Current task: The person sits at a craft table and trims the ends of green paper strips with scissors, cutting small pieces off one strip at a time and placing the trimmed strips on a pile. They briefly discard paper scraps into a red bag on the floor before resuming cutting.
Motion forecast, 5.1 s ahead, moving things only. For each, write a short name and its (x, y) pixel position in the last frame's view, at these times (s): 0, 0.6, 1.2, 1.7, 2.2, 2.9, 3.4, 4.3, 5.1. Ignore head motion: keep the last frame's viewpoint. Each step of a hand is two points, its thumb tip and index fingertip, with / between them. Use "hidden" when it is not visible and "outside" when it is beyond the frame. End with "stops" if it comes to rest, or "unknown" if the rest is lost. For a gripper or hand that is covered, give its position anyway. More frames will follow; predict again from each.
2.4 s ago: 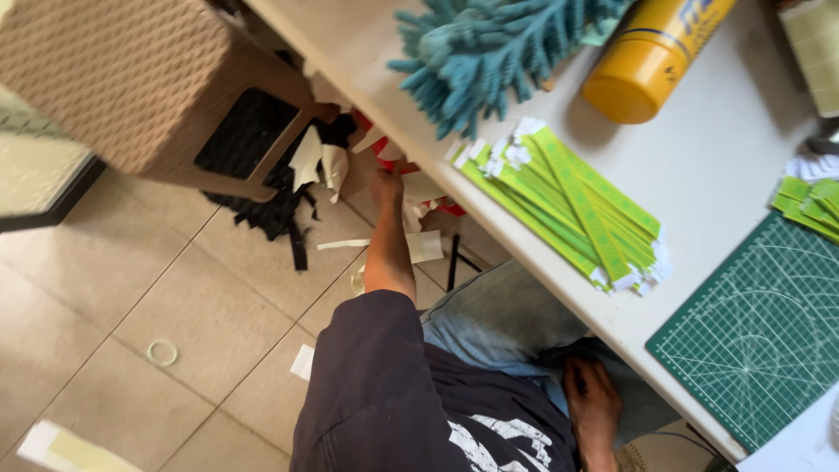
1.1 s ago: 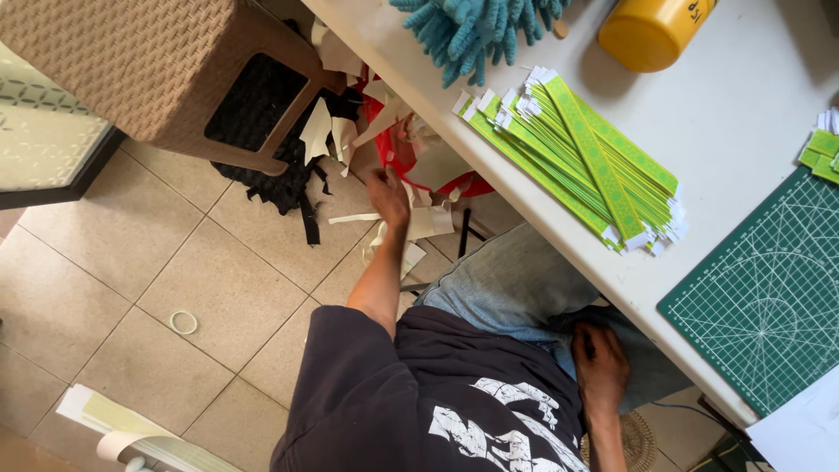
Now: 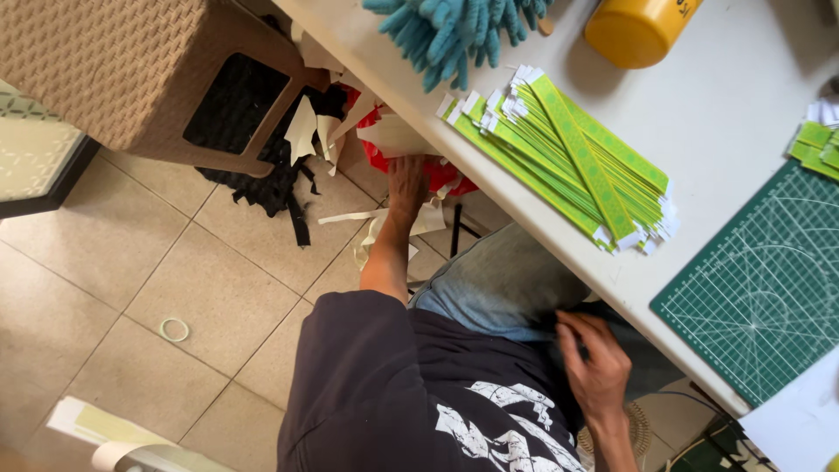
red plastic bag: (409, 157) (402, 177) (407, 185) (414, 188) (418, 191) (412, 184) (402, 184) (411, 167) (413, 170)
large white paper scrap: (396, 135) (397, 168) (397, 168) (397, 168) (397, 168) (397, 168) (397, 168) (421, 157) hidden
left hand: (431, 165)/(425, 149) (412, 193)/(417, 181) (394, 204)/(395, 190) (411, 218)/(409, 205) (432, 213)/(419, 207) (365, 192)/(371, 191) (346, 190)/(315, 191) (440, 139)/(422, 115) (459, 119)/(446, 86)
right hand: (563, 328)/(566, 313) (441, 191)/(429, 166) (424, 200)/(408, 168) (413, 159)/(413, 160) (424, 109)/(424, 105) (425, 226)/(411, 207) (437, 201)/(426, 190) (468, 214)/(464, 209) (466, 208)/(462, 204)

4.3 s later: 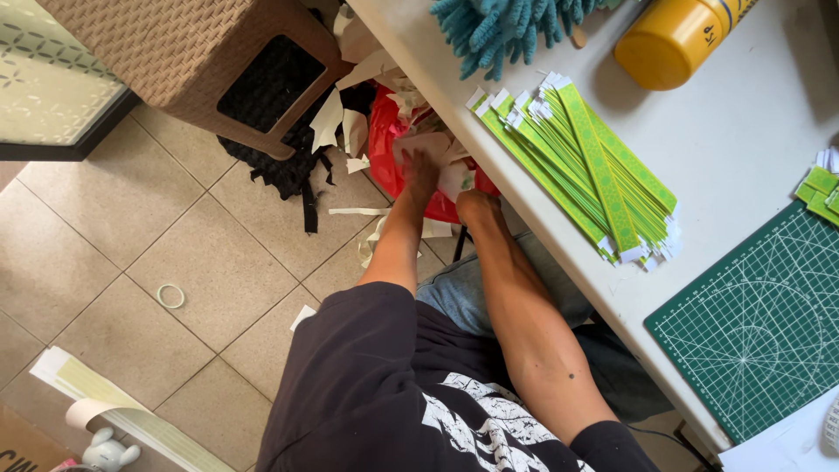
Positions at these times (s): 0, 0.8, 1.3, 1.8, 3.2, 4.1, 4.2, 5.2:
red plastic bag: (417, 164) (418, 167) (436, 198) (409, 159) (392, 186) (409, 177) (413, 180) (424, 176)
small white paper scrap: (357, 164) (357, 164) (357, 164) (357, 164) (339, 175) (327, 175) (325, 178) hidden
left hand: (448, 141)/(435, 115) (469, 123)/(461, 90) (483, 15)/outside (464, 118)/(446, 90) (334, 166)/(336, 157) (331, 166)/(322, 158) (329, 168)/(319, 161) (447, 149)/(446, 150)
right hand: (465, 217)/(461, 212) (464, 211)/(461, 207) (464, 202)/(461, 199) (460, 208)/(459, 206) (423, 172)/(406, 160) (413, 194)/(417, 194) (410, 224)/(405, 205) (417, 223)/(419, 216)

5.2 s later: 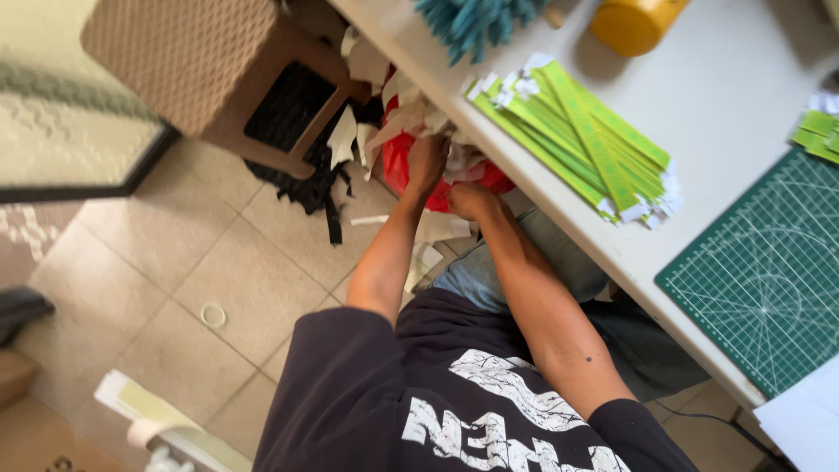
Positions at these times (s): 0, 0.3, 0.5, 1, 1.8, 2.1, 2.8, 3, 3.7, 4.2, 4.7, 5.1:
red plastic bag: (439, 164) (432, 184) (431, 217) stops
green paper strip: hidden hidden hidden hidden hidden (581, 256) (791, 431) (767, 428) (756, 432) (752, 428) stops
left hand: (457, 128)/(455, 130) (432, 172)/(439, 164) (479, 249)/(478, 241) (593, 282)/(611, 257) (590, 298)/(607, 282) (593, 282)/(598, 277) (826, 458)/(831, 441) (803, 459)/(811, 438) (798, 461)/(806, 445) (796, 458)/(803, 442) stops
right hand: (435, 200)/(437, 195) (435, 232)/(439, 231) (479, 332)/(469, 308) outside outside outside outside/(685, 444) outside/(694, 434) outside/(693, 433) outside/(689, 432) outside/(683, 434) outside/(679, 434)

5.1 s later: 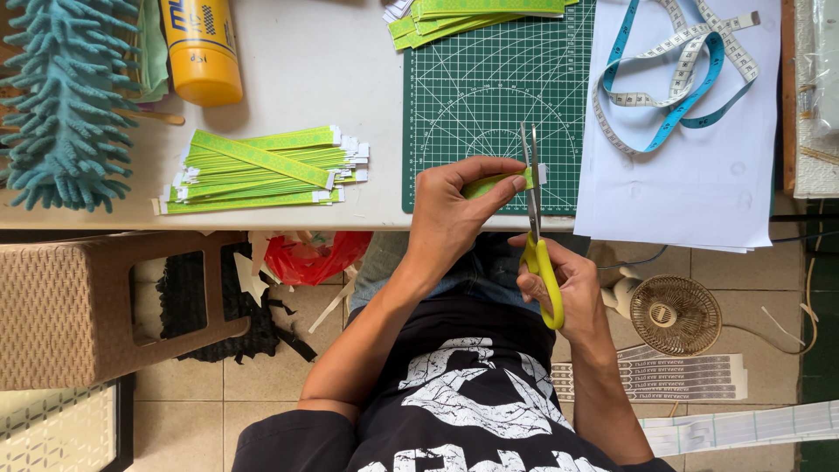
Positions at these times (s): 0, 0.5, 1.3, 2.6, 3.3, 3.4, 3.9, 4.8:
yellow-handled scissors: (537, 240) (536, 239) (628, 223) (538, 256) stops
green paper strip: (482, 186) (481, 184) (533, 239) (494, 204) (490, 206) (490, 206) (486, 204) (485, 196)
left hand: (519, 180)/(521, 165) (517, 179)/(519, 162) (528, 250)/(529, 223) (528, 199)/(520, 201) (523, 204)/(520, 204) (524, 204)/(520, 204) (524, 204)/(517, 207) (526, 196)/(525, 207)
right hand: (519, 280)/(513, 243) (515, 276)/(513, 245) (580, 250)/(599, 210) (531, 307)/(511, 256) (524, 306)/(510, 260) (522, 305)/(512, 260) (517, 304)/(511, 262) (518, 300)/(514, 260)

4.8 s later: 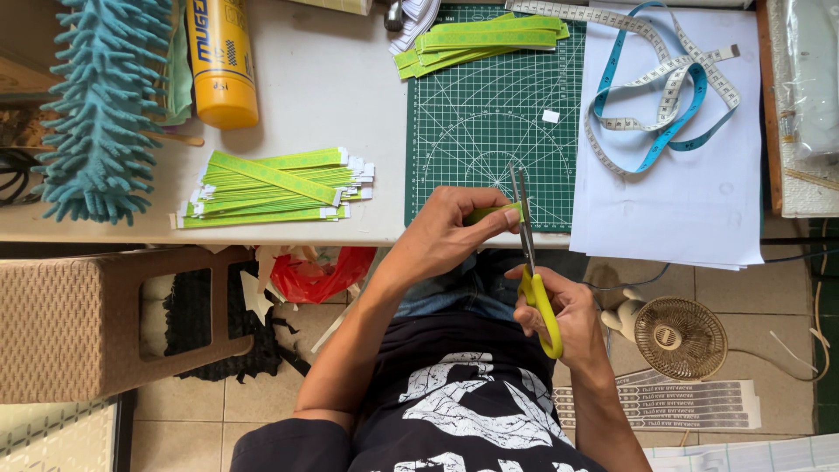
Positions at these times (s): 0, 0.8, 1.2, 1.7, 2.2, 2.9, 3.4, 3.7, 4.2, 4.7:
yellow-handled scissors: (531, 270) (530, 269) (533, 270) (567, 276) (592, 277) (541, 263) (535, 272) (546, 263) stops
green paper strip: (478, 215) (477, 214) (482, 214) (436, 72) (521, 55) stops
green paper strip: hidden hidden hidden hidden hidden hidden hidden hidden (331, 169) (359, 154)
left hand: (516, 214)/(516, 225) (513, 209)/(515, 224) (520, 211)/(521, 224) (487, 41)/(466, 57) (520, 7)/outside (426, 232)/(426, 213) (333, 198)/(323, 174) (304, 183)/(297, 163) (331, 156)/(331, 152) (390, 145)/(390, 129)
right hand: (512, 315)/(509, 277) (512, 312)/(510, 279) (516, 308)/(514, 283) (548, 307)/(542, 282) (576, 305)/(565, 282) (524, 287)/(517, 279) (520, 293)/(514, 290) (528, 286)/(524, 281) stops

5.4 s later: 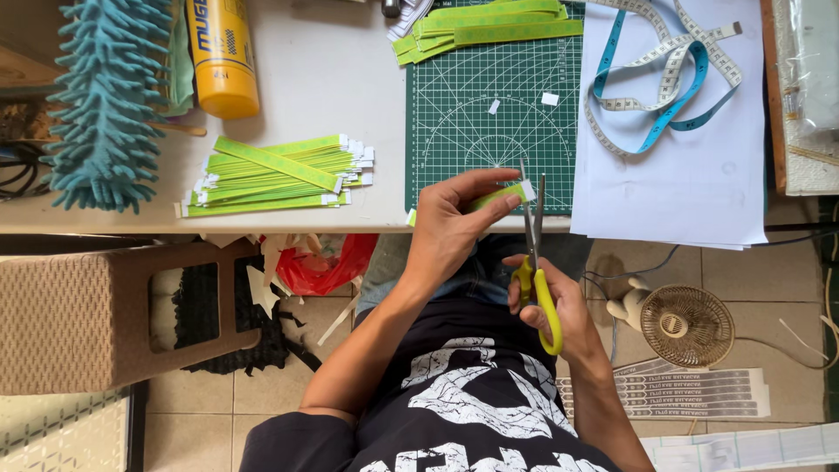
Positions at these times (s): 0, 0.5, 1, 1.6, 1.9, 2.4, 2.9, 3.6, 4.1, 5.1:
yellow-handled scissors: (535, 262) (535, 261) (535, 260) (533, 262) (533, 262) (532, 262) (579, 243) (560, 274) (524, 274) (522, 272)
green paper strip: (482, 203) (482, 216) (482, 217) (478, 219) (478, 217) (477, 213) (476, 254) (494, 235) (467, 213) (478, 226)
left hand: (513, 201)/(515, 175) (522, 215)/(521, 198) (521, 217)/(520, 200) (518, 218)/(519, 201) (517, 216)/(519, 199) (514, 210)/(514, 194) (527, 246)/(530, 223) (472, 202)/(483, 199) (491, 201)/(488, 210) (507, 219)/(502, 223)
right hand: (528, 317)/(507, 265) (521, 310)/(510, 262) (519, 306)/(510, 260) (515, 305)/(510, 268) (513, 304)/(510, 268) (510, 301)/(510, 271) (543, 281)/(552, 242) (523, 296)/(534, 261) (518, 322)/(499, 279) (511, 318)/(497, 274)

